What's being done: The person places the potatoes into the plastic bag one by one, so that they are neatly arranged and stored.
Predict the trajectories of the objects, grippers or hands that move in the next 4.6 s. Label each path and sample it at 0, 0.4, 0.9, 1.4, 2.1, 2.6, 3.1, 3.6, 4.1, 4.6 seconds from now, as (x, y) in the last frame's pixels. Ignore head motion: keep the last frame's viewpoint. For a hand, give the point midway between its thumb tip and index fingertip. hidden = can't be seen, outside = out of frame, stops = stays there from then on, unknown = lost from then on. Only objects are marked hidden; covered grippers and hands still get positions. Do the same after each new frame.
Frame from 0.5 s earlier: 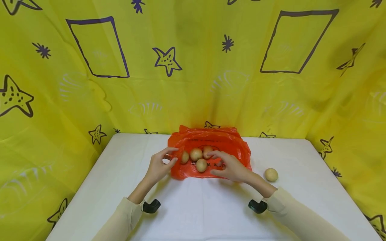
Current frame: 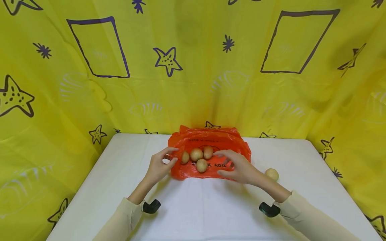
right hand: (219, 165) (226, 163) (239, 162) (255, 162) (271, 166) (271, 169) (273, 173) stops

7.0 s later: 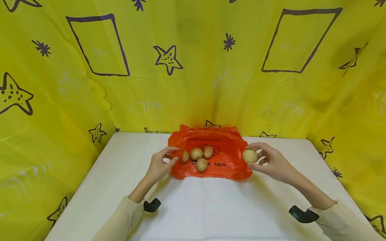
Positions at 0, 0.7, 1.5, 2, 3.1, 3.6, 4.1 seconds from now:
round pale yellow potato: (250, 155) (227, 155) (217, 159) (214, 161) stops
right hand: (251, 158) (228, 158) (218, 160) (214, 162) stops

